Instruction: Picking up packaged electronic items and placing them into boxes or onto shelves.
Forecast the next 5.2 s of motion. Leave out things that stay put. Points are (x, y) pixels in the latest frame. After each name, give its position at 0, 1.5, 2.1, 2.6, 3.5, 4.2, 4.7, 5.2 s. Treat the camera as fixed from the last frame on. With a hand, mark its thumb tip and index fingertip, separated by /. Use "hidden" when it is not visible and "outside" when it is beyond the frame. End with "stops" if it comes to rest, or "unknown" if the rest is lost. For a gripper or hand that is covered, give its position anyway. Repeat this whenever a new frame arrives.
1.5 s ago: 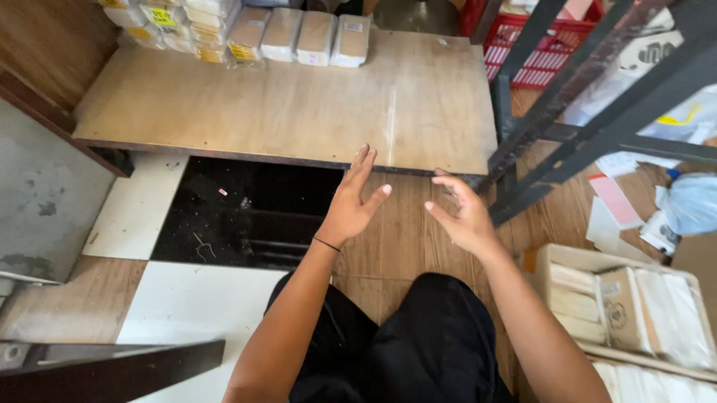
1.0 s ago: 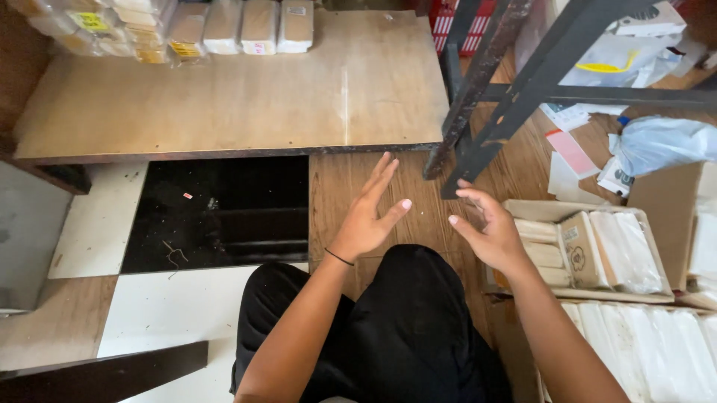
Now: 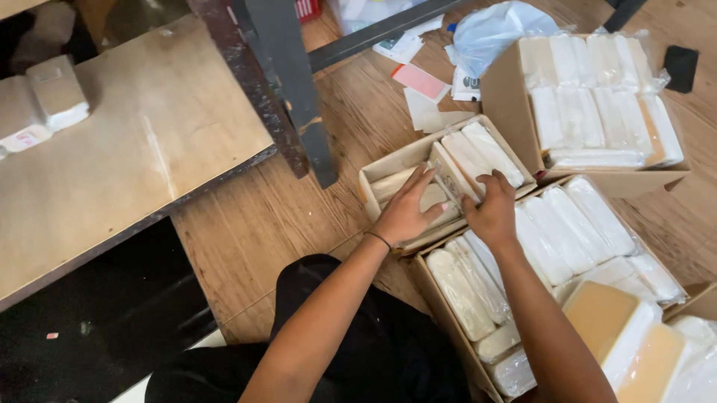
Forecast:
plastic-wrapped tan pack with labels and handwriting: (463, 166) (451, 171) (439, 182) (368, 167) (194, 314) (181, 322) (174, 328) (174, 322)
left hand: (444, 209)/(436, 169) (453, 157)/(464, 152) (422, 189)/(439, 158) (338, 223)/(312, 167) outside/(111, 359) outside/(94, 375) outside/(87, 382) outside
right hand: (463, 200)/(478, 181) (453, 189)/(469, 171) (445, 194)/(465, 170) (370, 209)/(410, 171) (161, 384)/(180, 329) (134, 399)/(155, 338) outside/(149, 342) outside/(138, 340)

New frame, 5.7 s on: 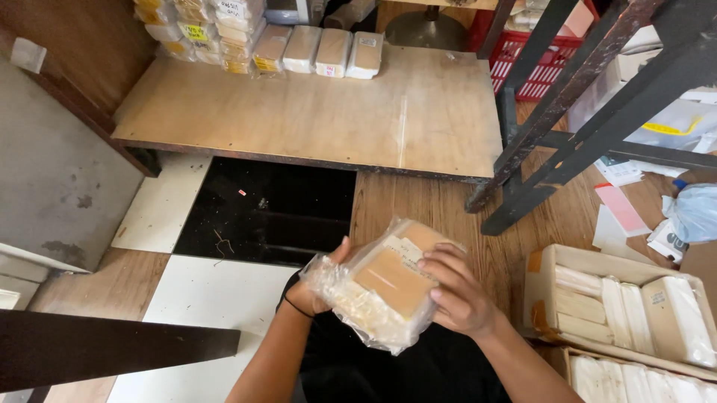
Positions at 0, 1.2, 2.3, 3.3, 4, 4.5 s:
plastic-wrapped tan pack with labels and handwriting: (387, 282) (372, 245) (343, 217) (271, 58) (272, 36) (268, 31)
left hand: (346, 238)/(385, 248) (377, 261)/(337, 217) (337, 260)/(324, 219) (280, 92)/(268, 89) (272, 61)/(266, 61) (270, 56)/(257, 69)
right hand: (405, 295)/(431, 292) (421, 260)/(411, 239) (381, 259)/(388, 233) (294, 91)/(309, 82) (292, 60)/(300, 54) (291, 51)/(296, 48)

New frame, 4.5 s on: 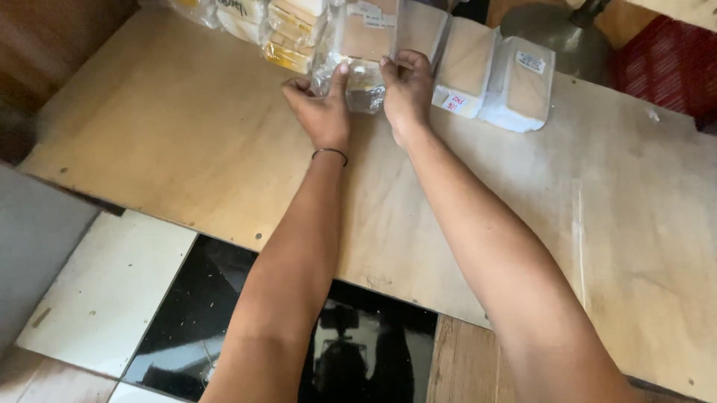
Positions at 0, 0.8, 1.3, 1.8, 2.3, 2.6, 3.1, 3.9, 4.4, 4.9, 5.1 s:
left hand: (343, 67)/(309, 84) (362, 104)/(361, 57) (361, 109)/(355, 54) (375, 118)/(368, 113) (361, 123)/(351, 67) (378, 124)/(364, 72) (371, 121)/(361, 75) (519, 282)/(515, 229) outside unknown
right hand: (385, 64)/(395, 56) (380, 55)/(384, 42) (382, 54)/(384, 33) (425, 165)/(429, 148) (401, 108)/(404, 89) (381, 78)/(377, 62) (373, 99)/(372, 82) (613, 356)/(619, 324) outside outside outside

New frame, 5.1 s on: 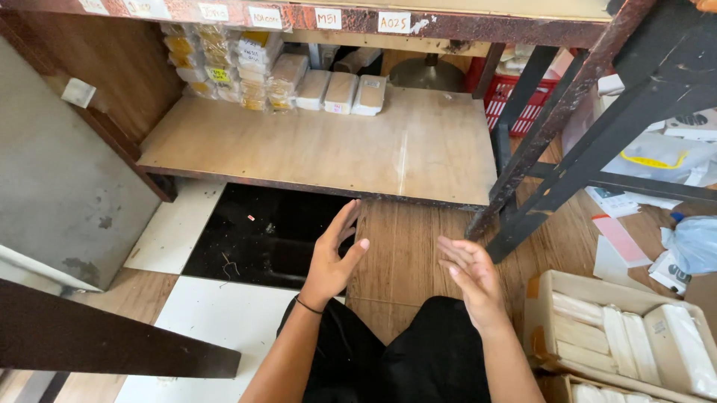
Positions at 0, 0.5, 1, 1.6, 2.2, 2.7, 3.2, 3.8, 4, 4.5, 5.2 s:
plastic-wrapped plain tan and white pack: (679, 346) (679, 346) (679, 346) (679, 346) (679, 346) (679, 346) (659, 297) (649, 304) (645, 308) (638, 300) (574, 308)
left hand: (366, 244)/(355, 204) (360, 237)/(345, 198) (370, 237)/(359, 198) (510, 258)/(509, 218) (613, 290)/(618, 258) (656, 291)/(666, 265) (666, 288)/(688, 263) (656, 278)/(687, 283) (659, 278)/(674, 283) (636, 280)/(654, 268) (617, 279)/(632, 270)
right hand: (450, 271)/(452, 243) (445, 269)/(448, 245) (452, 273)/(457, 250) (583, 305)/(595, 288) (677, 338)/(691, 330) (683, 313)/(705, 316) (669, 312)/(698, 308) (665, 311)/(698, 310) (663, 307)/(699, 309) (675, 294)/(711, 294) (680, 341)/(633, 318)

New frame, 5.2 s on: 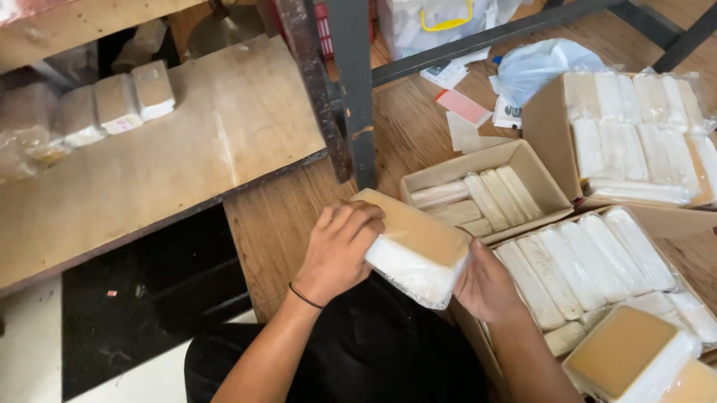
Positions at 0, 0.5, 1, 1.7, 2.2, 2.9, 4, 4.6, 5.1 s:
plastic-wrapped plain tan and white pack: (410, 245) (445, 327) (524, 340) (569, 374) (578, 358) (598, 353) (601, 297) (545, 248) (488, 254)
left hand: (378, 240)/(383, 227) (414, 326)/(422, 304) (513, 400)/(503, 339) outside/(580, 364) outside/(578, 337) (631, 398)/(590, 332) (621, 301)/(600, 262) (551, 252)/(541, 221) (484, 259)/(473, 226)
right hand: (478, 238)/(445, 234) (509, 391)/(496, 337) outside/(585, 390) outside outside/(635, 397) outside/(636, 357) (700, 387)/(638, 340) (580, 364)/(570, 330) (523, 356)/(536, 341)

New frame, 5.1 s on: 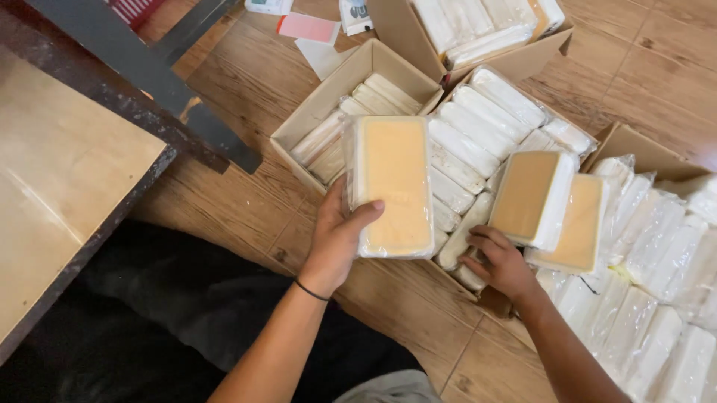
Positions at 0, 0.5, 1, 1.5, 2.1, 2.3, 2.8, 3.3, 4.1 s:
plastic-wrapped plain tan and white pack: (392, 187) (377, 150) (336, 105) (277, 138) (309, 125) (323, 94) (310, 81) (301, 103) (207, 162)
left hand: (381, 208)/(360, 170) (359, 172)/(353, 133) (316, 124)/(319, 91) (256, 158)/(264, 123) (287, 140)/(293, 111) (301, 105)/(309, 84) (290, 93)/(297, 73) (274, 110)/(280, 90) (167, 181)/(184, 150)
right hand: (462, 259)/(467, 240) (454, 255)/(461, 236) (442, 245)/(447, 229) (448, 259)/(455, 244) (448, 247)/(454, 231) (443, 241)/(448, 226) (453, 228)/(459, 216) (338, 125)/(340, 121) (235, 182)/(256, 163)

